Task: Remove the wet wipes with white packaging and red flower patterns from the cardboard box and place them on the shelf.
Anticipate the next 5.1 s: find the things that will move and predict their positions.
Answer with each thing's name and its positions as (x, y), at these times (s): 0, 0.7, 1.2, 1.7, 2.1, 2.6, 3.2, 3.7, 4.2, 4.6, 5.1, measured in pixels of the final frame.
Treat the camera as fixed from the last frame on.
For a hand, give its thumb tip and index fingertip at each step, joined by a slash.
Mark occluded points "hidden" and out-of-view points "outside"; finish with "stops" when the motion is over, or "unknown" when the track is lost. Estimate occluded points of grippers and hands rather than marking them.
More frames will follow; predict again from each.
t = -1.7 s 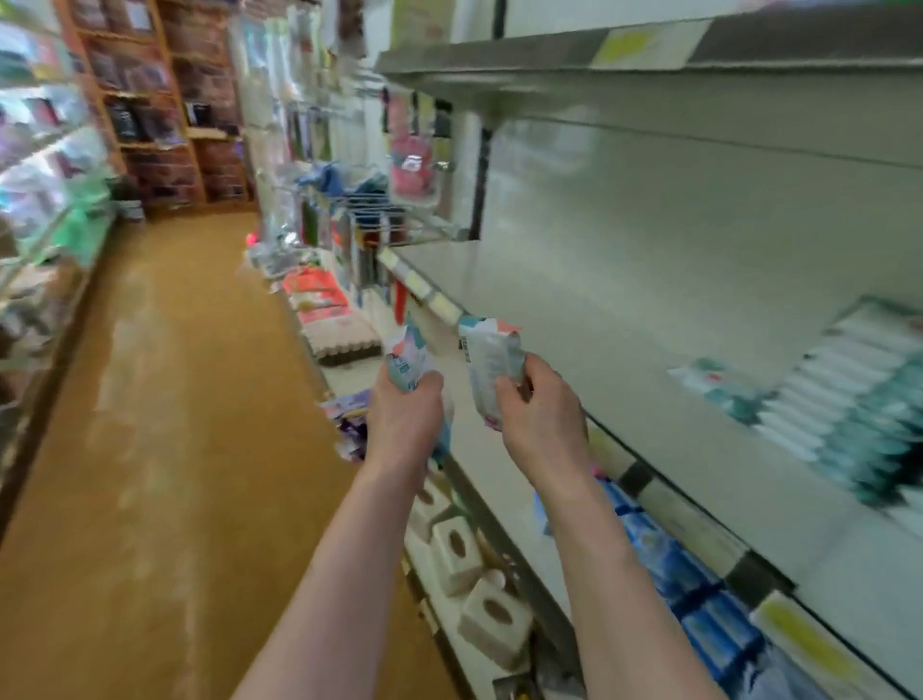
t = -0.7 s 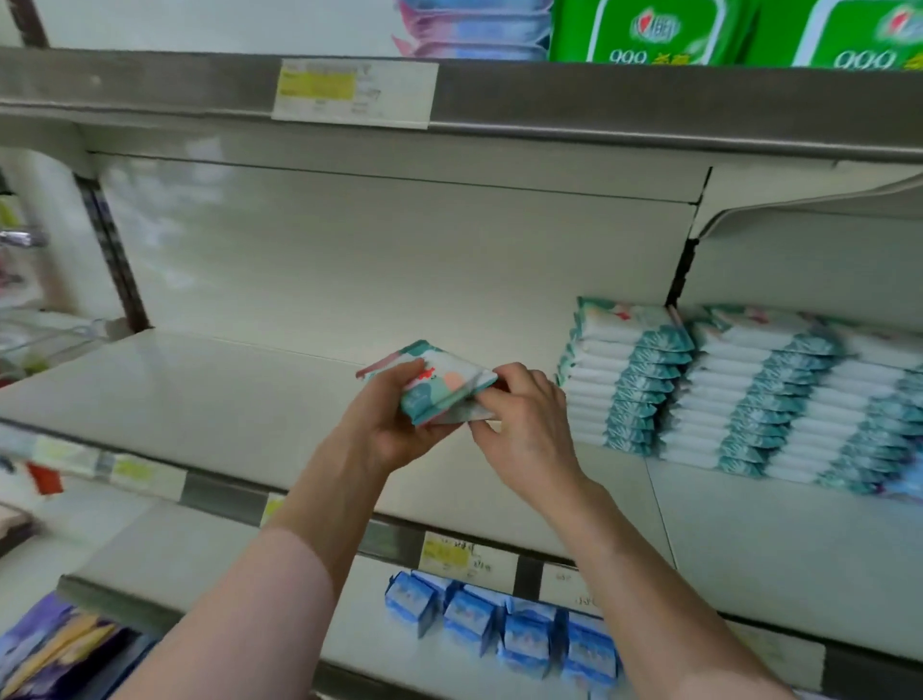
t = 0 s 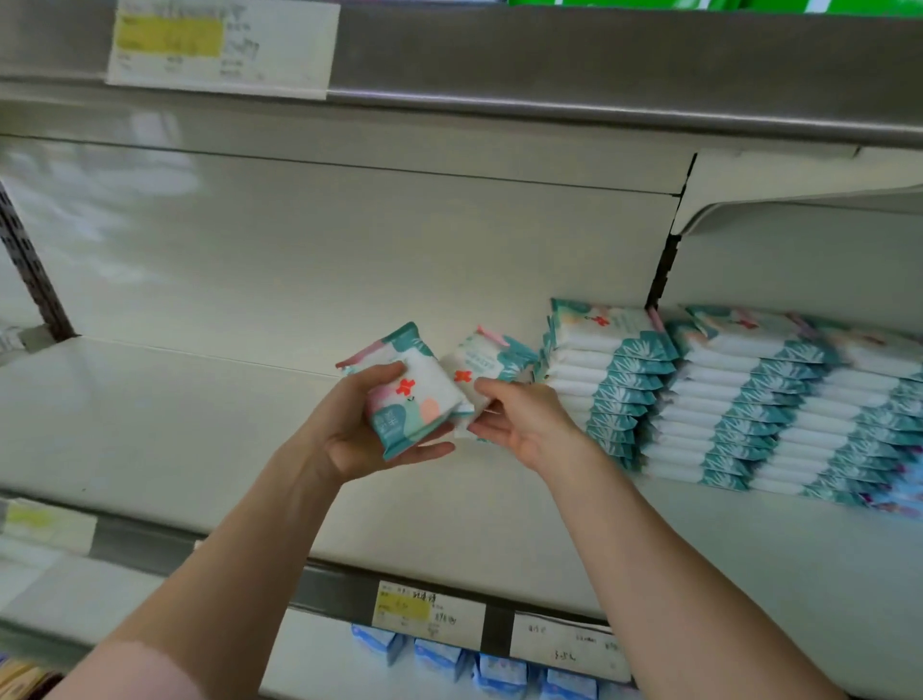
white and teal wet wipes pack: (407, 390) (420, 376) (432, 392) (424, 389) (415, 382) (460, 381) (472, 399) (484, 395) (480, 395) (476, 393) (468, 394)
white and teal wet wipes pack: (487, 369) (487, 404) (489, 412) (476, 414) (462, 422) stops
left hand: (413, 374)/(436, 379) (434, 364)/(431, 377) (440, 384)/(442, 399) (433, 379)/(426, 390) (435, 376)/(436, 378) (428, 383)/(424, 374) (444, 405)/(445, 399) (454, 396)/(443, 401) (429, 427)/(427, 429) (417, 433)/(414, 439) (423, 429)/(418, 425)
right hand: (470, 392)/(471, 382) (513, 433)/(498, 430) (515, 429)/(500, 447) (500, 421)/(493, 435) (488, 384)/(485, 413) (504, 400)/(497, 414) (504, 418)/(516, 424) (505, 419)/(496, 407) (507, 411)/(495, 402) (510, 411)/(492, 403) (485, 426)/(487, 392)

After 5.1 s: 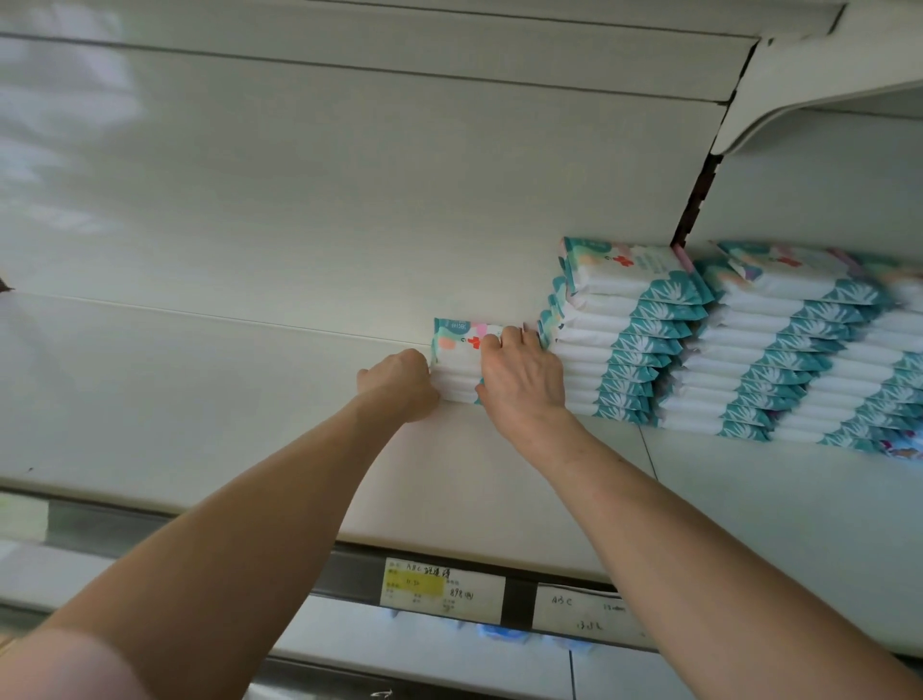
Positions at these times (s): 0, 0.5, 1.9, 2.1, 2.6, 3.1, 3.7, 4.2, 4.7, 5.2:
white and teal wet wipes pack: (473, 348) (495, 360) stops
left hand: (421, 386)/(416, 383) (354, 370)/(355, 364) unknown
right hand: (491, 381)/(492, 344) (422, 367)/(414, 368) unknown

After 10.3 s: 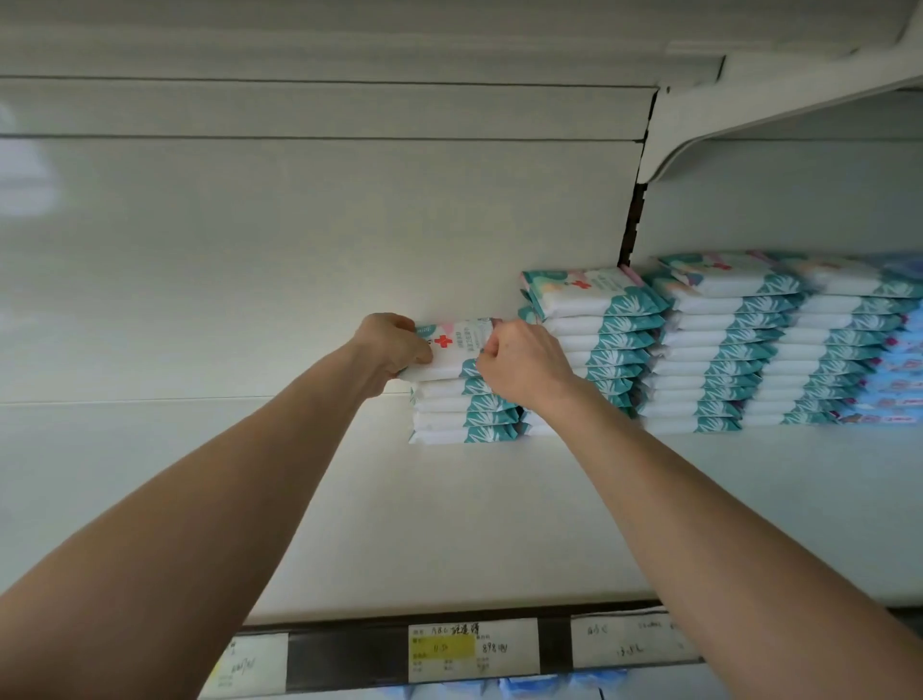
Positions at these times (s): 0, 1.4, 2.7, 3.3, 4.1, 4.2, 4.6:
left hand: (428, 364)/(415, 332) (447, 365)/(437, 343) outside unknown
right hand: (491, 354)/(500, 370) (481, 364)/(472, 350) outside unknown

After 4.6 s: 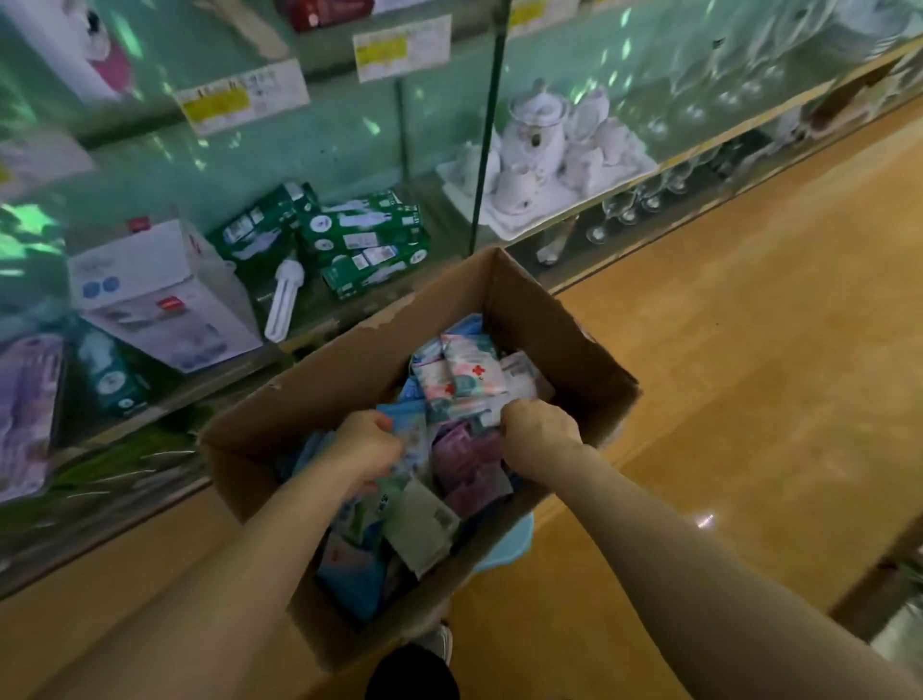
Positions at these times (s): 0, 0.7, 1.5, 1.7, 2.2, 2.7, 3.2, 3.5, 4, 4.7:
white and teal wet wipes pack: (475, 367) (463, 361) (386, 412) (389, 396) (717, 359) hidden hidden hidden hidden hidden
white and teal wet wipes pack: (434, 380) (434, 380) (441, 383) (466, 373) (875, 420) hidden hidden hidden hidden hidden
left hand: (397, 442)/(390, 420) (412, 430)/(416, 423) (385, 409)/(387, 411) (390, 394)/(390, 396) (734, 374)/(710, 354) unknown
right hand: (507, 425)/(509, 419) (461, 379)/(495, 346) (451, 395)/(471, 375) (458, 384)/(473, 380) (840, 427)/(851, 410) unknown

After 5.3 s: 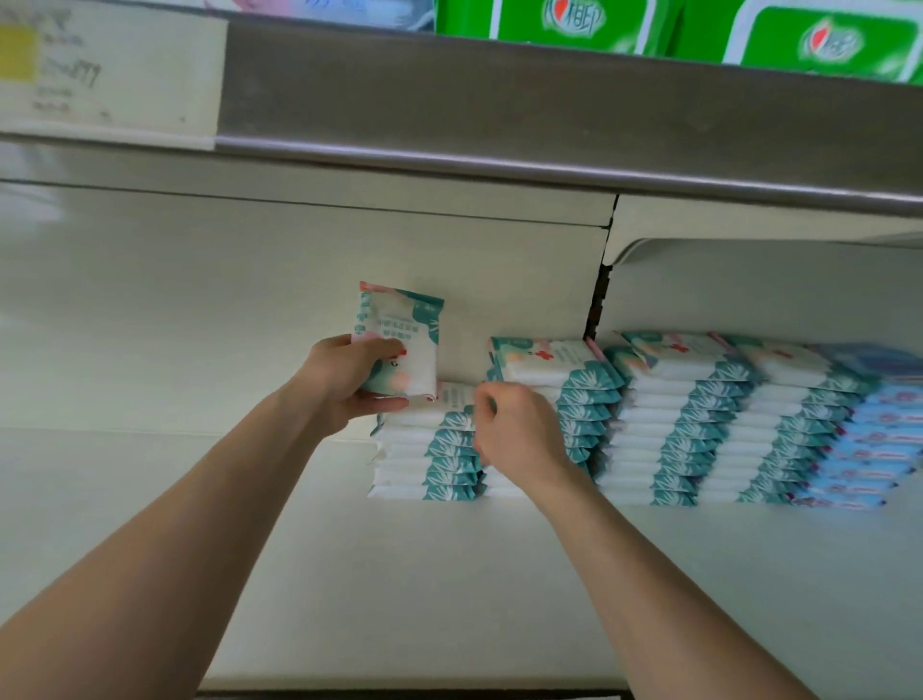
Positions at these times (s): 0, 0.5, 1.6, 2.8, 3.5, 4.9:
white and teal wet wipes pack: (398, 341) (437, 358) (428, 385) (398, 386) (398, 386) hidden
left hand: (402, 352)/(397, 348) (405, 355)/(412, 352) (381, 400)/(382, 412) (345, 401)/(327, 409) outside unknown
right hand: (482, 395)/(474, 411) (489, 356)/(488, 361) (468, 400)/(440, 368) (395, 417)/(383, 412) outside unknown

